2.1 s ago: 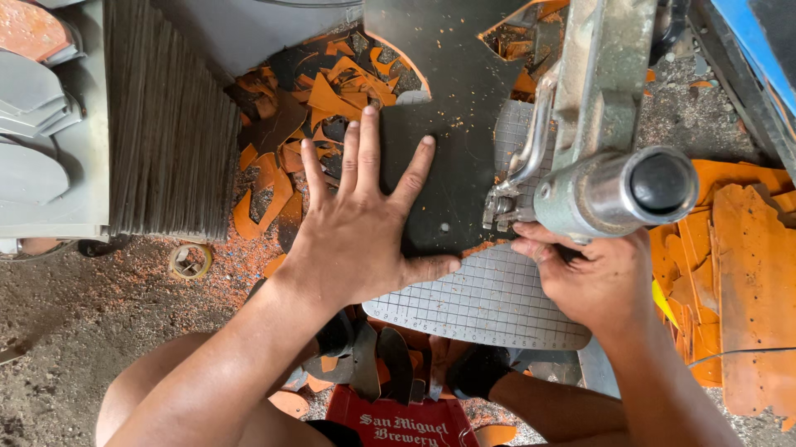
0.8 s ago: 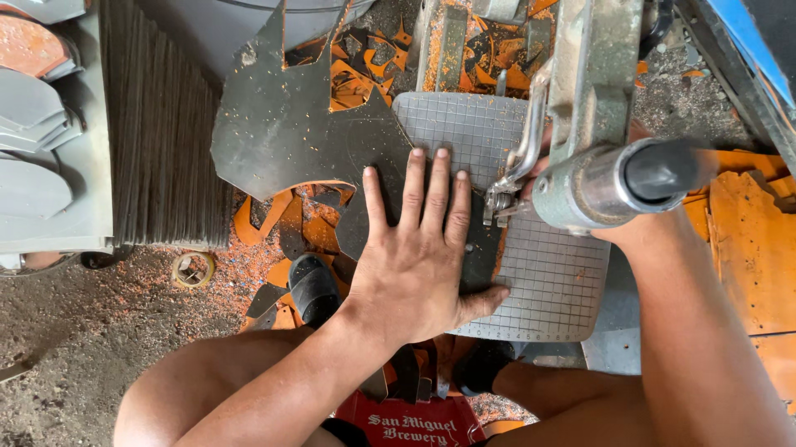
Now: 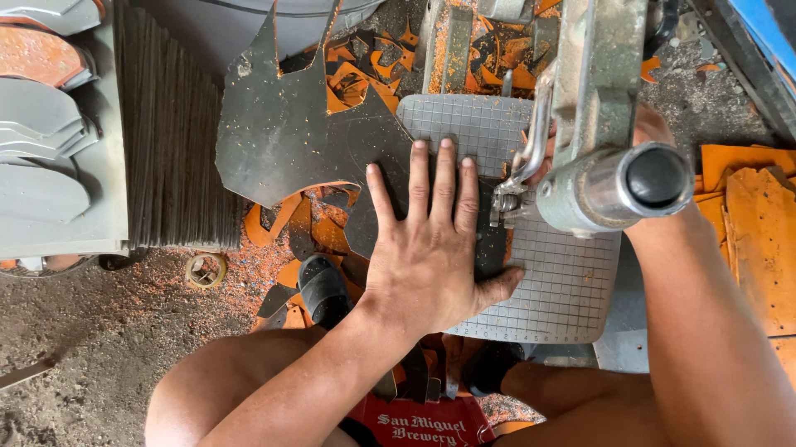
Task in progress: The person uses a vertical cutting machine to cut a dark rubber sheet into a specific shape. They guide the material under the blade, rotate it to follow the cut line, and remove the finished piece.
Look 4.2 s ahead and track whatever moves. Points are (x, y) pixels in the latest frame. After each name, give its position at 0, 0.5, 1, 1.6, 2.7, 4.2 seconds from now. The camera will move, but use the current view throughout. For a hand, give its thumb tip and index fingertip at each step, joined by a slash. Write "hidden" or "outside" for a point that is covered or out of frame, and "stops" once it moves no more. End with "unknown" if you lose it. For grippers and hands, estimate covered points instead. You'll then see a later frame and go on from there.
jagged dark rubber sheet with orange backing: (354, 151) (356, 149) (371, 235) (433, 317) (460, 328) (468, 311)
left hand: (519, 276)/(460, 161) (513, 288)/(477, 152) (451, 307)/(440, 192) (485, 395)/(427, 285) outside/(491, 414) (513, 431)/(519, 382)
right hand: (549, 154)/(551, 134) (547, 134)/(549, 114) (546, 186)/(547, 160) (521, 338)/(528, 288) (543, 314)/(560, 282) (553, 265)/(560, 228)

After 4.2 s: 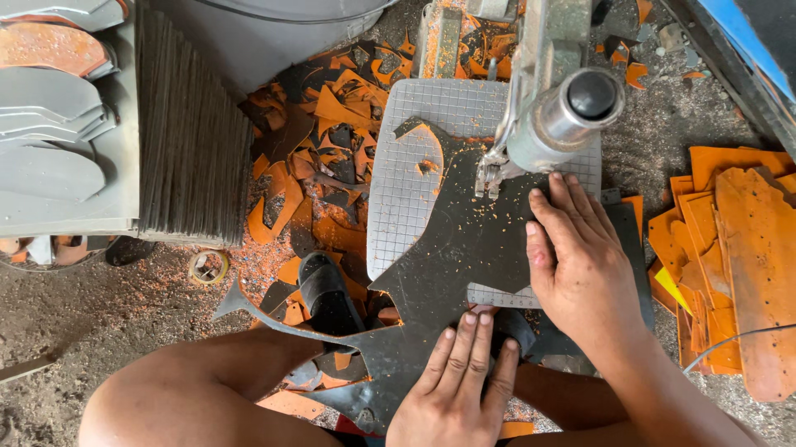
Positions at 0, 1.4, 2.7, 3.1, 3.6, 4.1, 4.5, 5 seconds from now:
jagged dark rubber sheet with orange backing: (454, 273) (468, 265) (473, 247) (475, 244) (474, 234) (474, 225) (478, 218) (482, 208)
left hand: (496, 384)/(502, 341) (558, 361)/(559, 303) (528, 369)/(532, 326) (526, 363)/(532, 318) (527, 348)/(532, 306) (530, 336)/(537, 285) (549, 321)/(549, 267) (583, 318)/(567, 248)
right hand: (531, 226)/(537, 193) (543, 225)/(541, 187) (529, 300)/(525, 256) (535, 280)/(524, 251) (536, 262)/(528, 242) (541, 243)/(534, 231) (557, 219)/(553, 214) (576, 190)/(579, 185)

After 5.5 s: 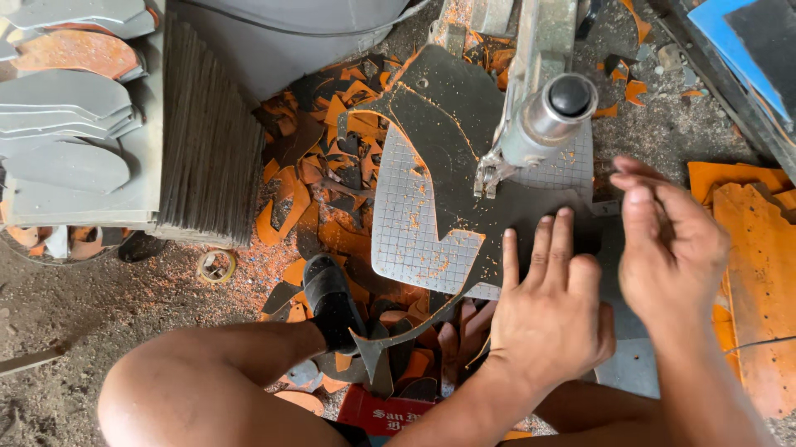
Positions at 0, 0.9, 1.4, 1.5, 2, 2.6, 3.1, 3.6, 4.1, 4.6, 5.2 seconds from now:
jagged dark rubber sheet with orange backing: (485, 209) (451, 157) (448, 153) (449, 152) (439, 143) (426, 152) (421, 163) (434, 173) (436, 177) (441, 162) (433, 146)
left hand: (597, 302)/(578, 267) (441, 243)/(435, 190) (456, 241)/(439, 186) (457, 242)/(438, 186) (472, 249)/(445, 189) (485, 253)/(452, 198) (439, 272)/(441, 216) (425, 249)/(420, 197) (441, 253)/(427, 205) (434, 238)/(425, 191) (432, 221)/(428, 175)
right hand: (633, 189)/(620, 179) (493, 236)/(512, 209) (503, 216)/(525, 201) (506, 212)/(528, 197) (521, 177)/(535, 151) (546, 149)/(547, 141) (534, 112)/(524, 90) (518, 109)/(505, 71) (528, 152)/(508, 119) (526, 129)/(514, 103) (525, 98)/(518, 79)

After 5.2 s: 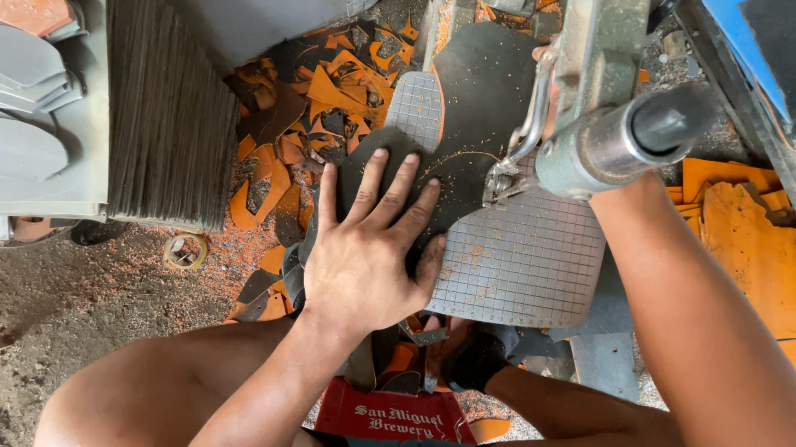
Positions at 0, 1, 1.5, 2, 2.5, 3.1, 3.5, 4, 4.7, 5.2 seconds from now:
jagged dark rubber sheet with orange backing: (442, 151) (404, 129) (394, 83) (273, 76) (325, 180) stops
curved dark rubber cutout: hidden (420, 191) (427, 210) (428, 200) (392, 281) (354, 332) (541, 306) (560, 312) hidden hidden
rectangular dark rubber sheet with holes: (607, 304) (607, 304) (607, 304) (607, 304) (607, 304) (607, 304) (668, 260) (681, 275) outside (641, 396)
left hand: (436, 240)/(433, 184) (307, 167)/(308, 189) (309, 131)/(327, 141) (227, 135)/(195, 143) (377, 217)/(350, 182) (397, 326)/(391, 299) (521, 327)/(507, 324) (567, 309)/(549, 304) (650, 362)/(646, 341) outside/(449, 393)
right hand: (544, 92)/(539, 69) (405, 333)/(433, 204) (465, 314)/(461, 261) (380, 328)/(403, 251) (384, 408)/(394, 353) (656, 344)/(660, 317) (592, 285)/(644, 316) (606, 318)/(669, 341) (722, 378)/outside (695, 439)/outside

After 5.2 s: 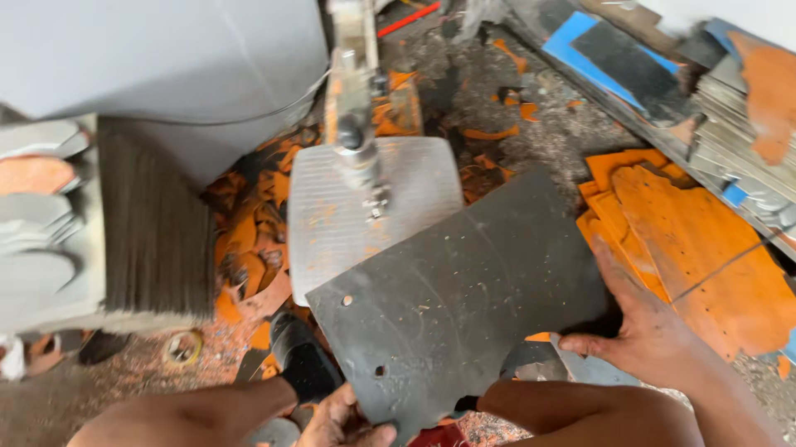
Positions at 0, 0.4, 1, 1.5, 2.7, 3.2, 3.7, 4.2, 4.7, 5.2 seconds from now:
rectangular dark rubber sheet with holes: (454, 298) (389, 321) (376, 321) (363, 337) (442, 310) (446, 345) (305, 330) (280, 304) (283, 297) (267, 267)
left hand: (386, 428)/(389, 376) (335, 444)/(332, 400) (319, 434)/(322, 394) (299, 424)/(318, 429) (295, 425)/(326, 362) (417, 436)/(424, 381) (251, 336)/(233, 323) (392, 310)/(346, 263) (398, 286)/(353, 250) (375, 282)/(339, 231)
right hand: (565, 346)/(598, 240) (484, 369)/(508, 262) (475, 344)/(495, 265) (459, 331)/(470, 263) (568, 298)/(567, 281) (602, 410)/(598, 384) (422, 307)/(397, 289) (416, 288)/(393, 275) (423, 272)/(400, 262) (398, 279)/(389, 252)

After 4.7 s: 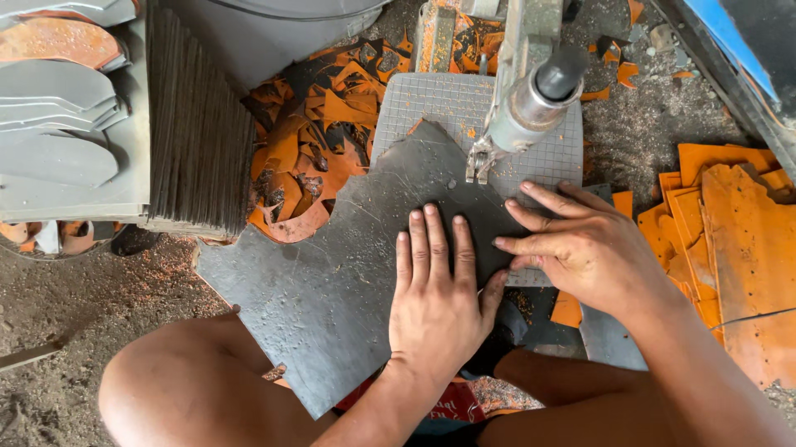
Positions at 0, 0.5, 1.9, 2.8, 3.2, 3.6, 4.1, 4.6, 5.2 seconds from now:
rectangular dark rubber sheet with holes: (361, 255) (350, 217) (358, 123) (356, 110) (355, 105) (354, 102) (352, 96) (327, 122) (326, 136)
left hand: (501, 273)/(454, 218) (478, 264)/(445, 193) (439, 234)/(442, 152) (442, 218)/(443, 132) (446, 209)/(443, 127) (446, 203)/(442, 119) (446, 194)/(443, 111) (438, 212)/(428, 120) (396, 216)/(398, 149)
right hand: (528, 260)/(504, 242) (498, 262)/(496, 230) (460, 247)/(512, 143) (464, 225)/(495, 132) (463, 222)/(494, 139) (464, 210)/(500, 139) (467, 202)/(495, 114) (476, 199)/(486, 99) (478, 196)/(503, 131)

